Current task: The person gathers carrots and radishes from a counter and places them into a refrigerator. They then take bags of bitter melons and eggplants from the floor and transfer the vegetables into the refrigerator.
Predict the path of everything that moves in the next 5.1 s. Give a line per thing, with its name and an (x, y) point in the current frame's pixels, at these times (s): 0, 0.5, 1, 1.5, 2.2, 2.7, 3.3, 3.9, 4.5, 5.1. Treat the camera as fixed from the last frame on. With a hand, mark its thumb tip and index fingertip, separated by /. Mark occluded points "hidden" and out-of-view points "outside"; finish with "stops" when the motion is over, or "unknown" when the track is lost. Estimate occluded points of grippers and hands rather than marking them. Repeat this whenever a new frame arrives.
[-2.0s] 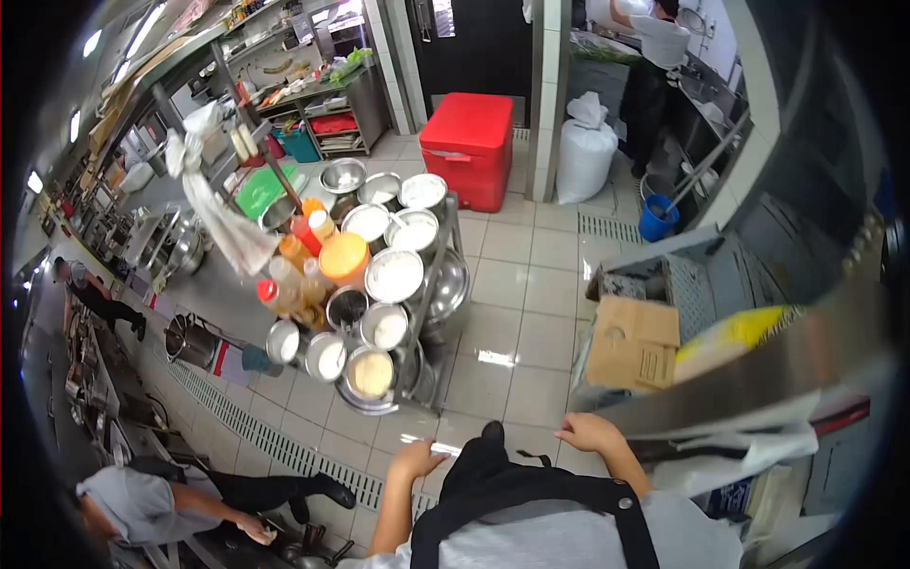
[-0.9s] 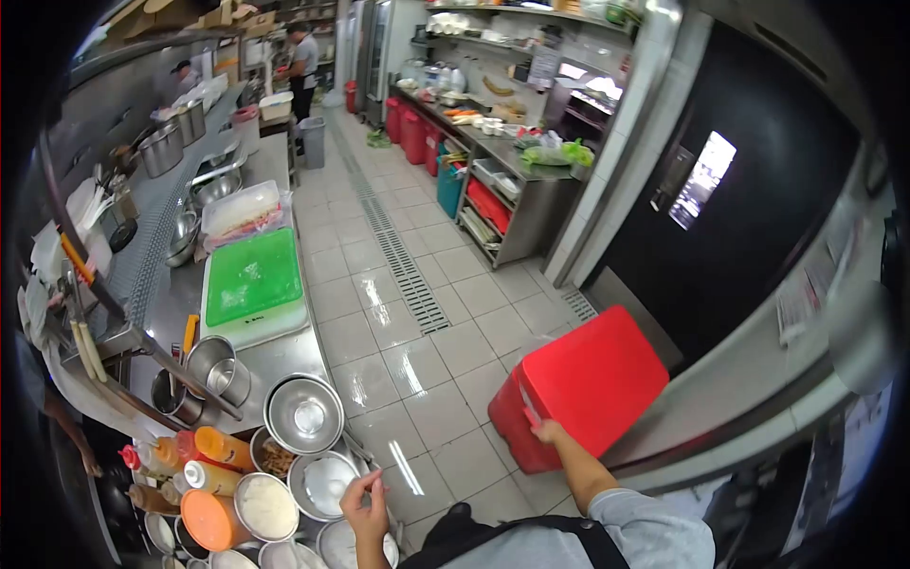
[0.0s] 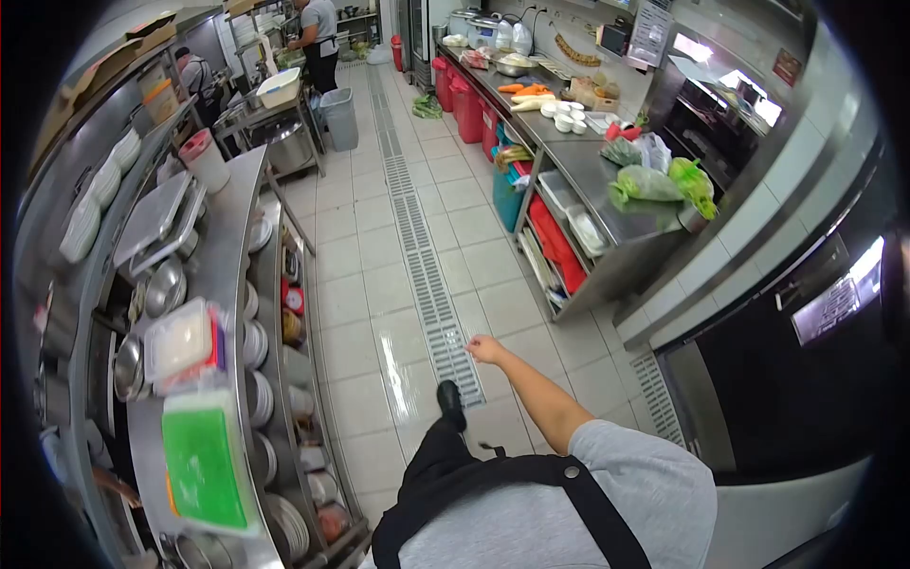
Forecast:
left hand: (382, 536)/(381, 543) (349, 223)/(346, 228) (375, 210)/(370, 217) (437, 95)/(435, 97) (534, 85)/(542, 82) (519, 91)/(519, 96) (509, 87)/(518, 84) (507, 81)/(517, 80) (508, 65)/(514, 72) (506, 77)/(509, 80)
right hand: (461, 347)/(467, 351) (558, 312)/(554, 318) (509, 120)/(514, 124) (525, 96)/(536, 100) (523, 95)/(536, 99) (522, 95)/(537, 100) (519, 93)/(532, 94) (512, 82)/(523, 82) (505, 65)/(519, 67) (510, 75)/(519, 82)

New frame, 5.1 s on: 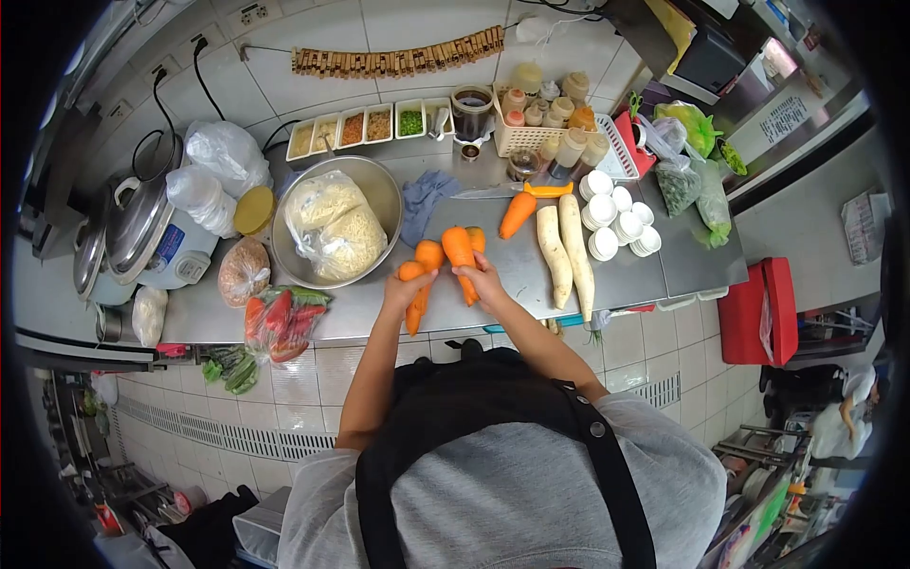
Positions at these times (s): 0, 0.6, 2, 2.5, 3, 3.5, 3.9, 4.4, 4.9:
bunch of large carrots: (441, 262) (430, 244) (505, 204) (528, 218) (509, 238) (204, 357) (141, 383) (116, 348) (129, 324)
left hand: (436, 277)/(424, 267) (399, 273)/(425, 243) (489, 204)/(494, 200) (517, 231)/(521, 217) (483, 262)/(471, 219) (207, 408)/(192, 363) (142, 410)/(144, 389) (112, 355)/(117, 346) (121, 327)/(121, 329)
right hand: (455, 269)/(461, 250) (437, 285)/(436, 244) (515, 202)/(527, 190) (527, 229)/(540, 206) (557, 241)/(537, 205) (205, 353)/(189, 327) (130, 375)/(126, 362) (110, 346)/(107, 335) (129, 328)/(131, 313)

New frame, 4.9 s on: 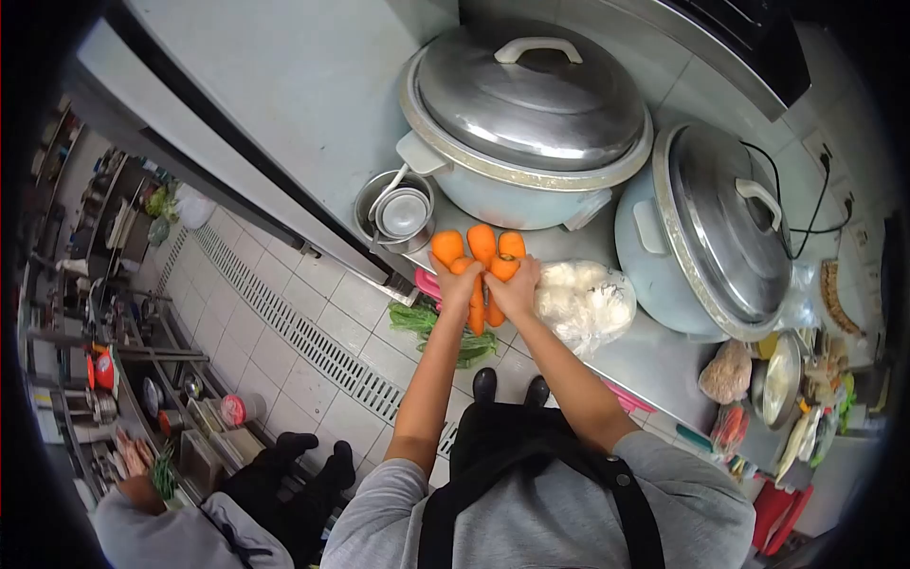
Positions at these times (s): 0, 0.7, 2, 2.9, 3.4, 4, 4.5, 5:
pair of white radishes: (773, 446) (773, 446) (773, 446) (783, 431) (767, 439) (791, 462) (604, 410) (554, 447)
glass refrigerator door: (242, 178) (242, 178) (242, 178) (242, 178) (242, 178) (242, 178) (242, 178) (189, 156)
left hand: (477, 262)/(446, 251) (488, 270)/(448, 247) (721, 477)/(741, 457) (723, 495)/(734, 484) (653, 556)/(652, 554) (476, 565)/(469, 565) (317, 280)/(284, 245) (99, 69)/(110, 84)
right hand: (491, 275)/(517, 260) (498, 268)/(527, 244) (718, 516)/(718, 515) (781, 458)/(793, 450) (763, 472)/(775, 458) (778, 525)/(789, 497) (621, 510)/(601, 482) (499, 519)/(511, 490)

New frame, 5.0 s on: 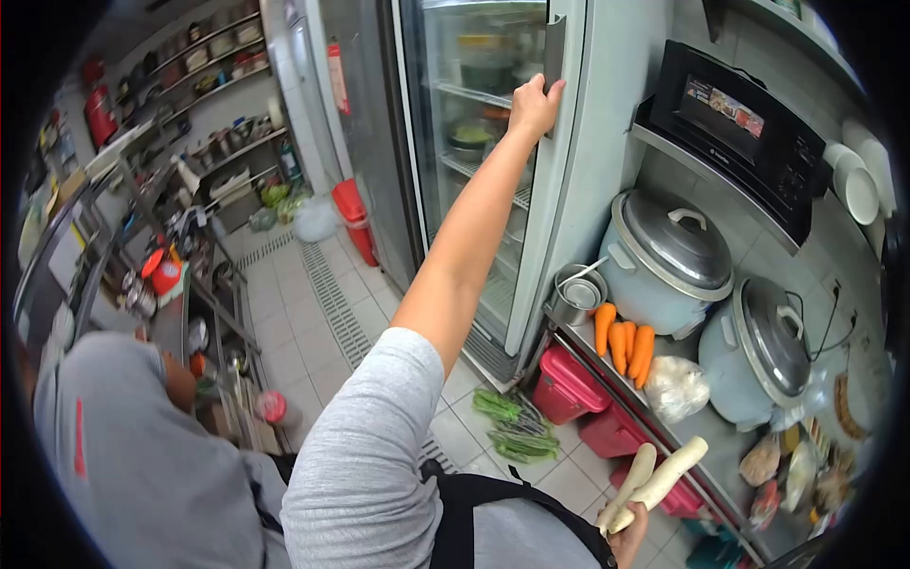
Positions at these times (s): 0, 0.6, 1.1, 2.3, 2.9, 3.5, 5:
pair of white radishes: (647, 484) (517, 393) (483, 308) (505, 300) (509, 313) (511, 313) (554, 275)
glass refrigerator door: (481, 171) (322, 162) (331, 161) (397, 250) stops
filled gray-white plastic bag: hidden (510, 266) (510, 266) (510, 266) (511, 258) (511, 242) (504, 245)
pair of carrots: hidden hidden hidden (534, 280) (534, 280) (534, 280) (519, 266)
left hand: (564, 83)/(542, 91) (240, 125)/(263, 137) (217, 130)/(225, 125) (498, 298)/(502, 291) (530, 288)/(534, 287) (542, 263)/(546, 260) (515, 264)/(514, 265)
right hand: (633, 504)/(635, 490) (521, 426)/(519, 416) (480, 338)/(479, 345) (490, 322)/(506, 317) (496, 322)/(512, 320) (497, 323)/(513, 320) (546, 282)/(560, 283)

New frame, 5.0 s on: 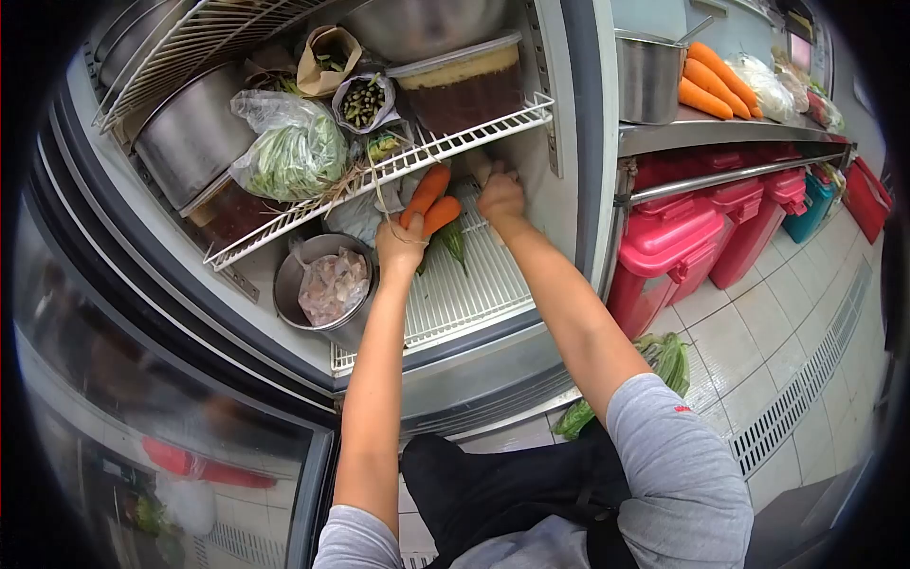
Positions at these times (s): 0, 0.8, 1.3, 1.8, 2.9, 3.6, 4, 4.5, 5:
pair of white radishes: (481, 168) (483, 198) stops
filled gray-white plastic bag: (363, 213) (363, 213) (408, 204) (469, 213) (440, 538) hidden hidden hidden hidden
pair of carrots: (431, 203) (500, 240) (499, 252) (519, 252) (507, 242) (504, 244) (477, 269) stops
left hand: (417, 212)/(412, 225) (503, 282)/(490, 270) (407, 184)/(372, 164) (424, 149)/(413, 142) (419, 537)/(412, 528) (452, 219)/(444, 198) (441, 201)/(432, 174) (432, 189)/(419, 178) (612, 456)/(624, 444)
right hand: (480, 193)/(496, 173) (480, 258)/(489, 242) (497, 263)/(502, 241) (497, 261)/(504, 235) (502, 266)/(507, 237) (499, 265)/(504, 240) (485, 287)/(490, 250) (538, 336)/(539, 312) (659, 397)/(671, 392)

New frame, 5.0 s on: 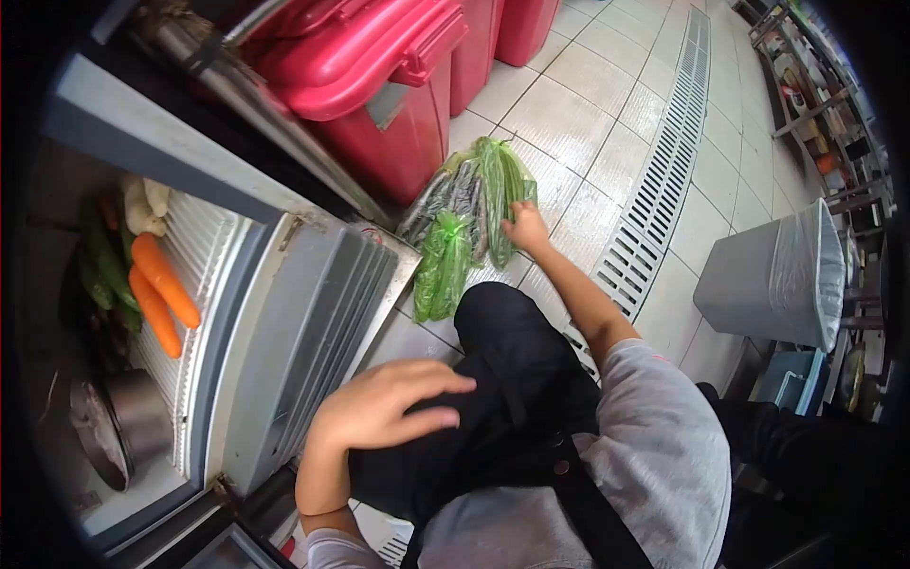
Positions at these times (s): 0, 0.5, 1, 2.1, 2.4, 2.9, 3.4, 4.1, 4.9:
pair of white radishes: (145, 203) (145, 203) (145, 203) (115, 218) (116, 215) (110, 224) stops
long green ridged gourd: (498, 206) (505, 207) (221, 310) (130, 162) stops
steel pot with bagged raw meat: (117, 427) (117, 427) (117, 427) (117, 427) (117, 427) (114, 419) (117, 412) (155, 541) hidden
left hand: (452, 416)/(461, 382) (387, 333)/(387, 297) (118, 239)/(110, 217) (109, 252)/(101, 271) unknown
right hand: (504, 221)/(517, 207) (535, 245)/(523, 243) (331, 379)/(297, 342) (124, 236)/(136, 246) (122, 235)/(135, 242) (94, 406)/(122, 393) (94, 394)/(105, 394) (124, 533)/(124, 519) unknown

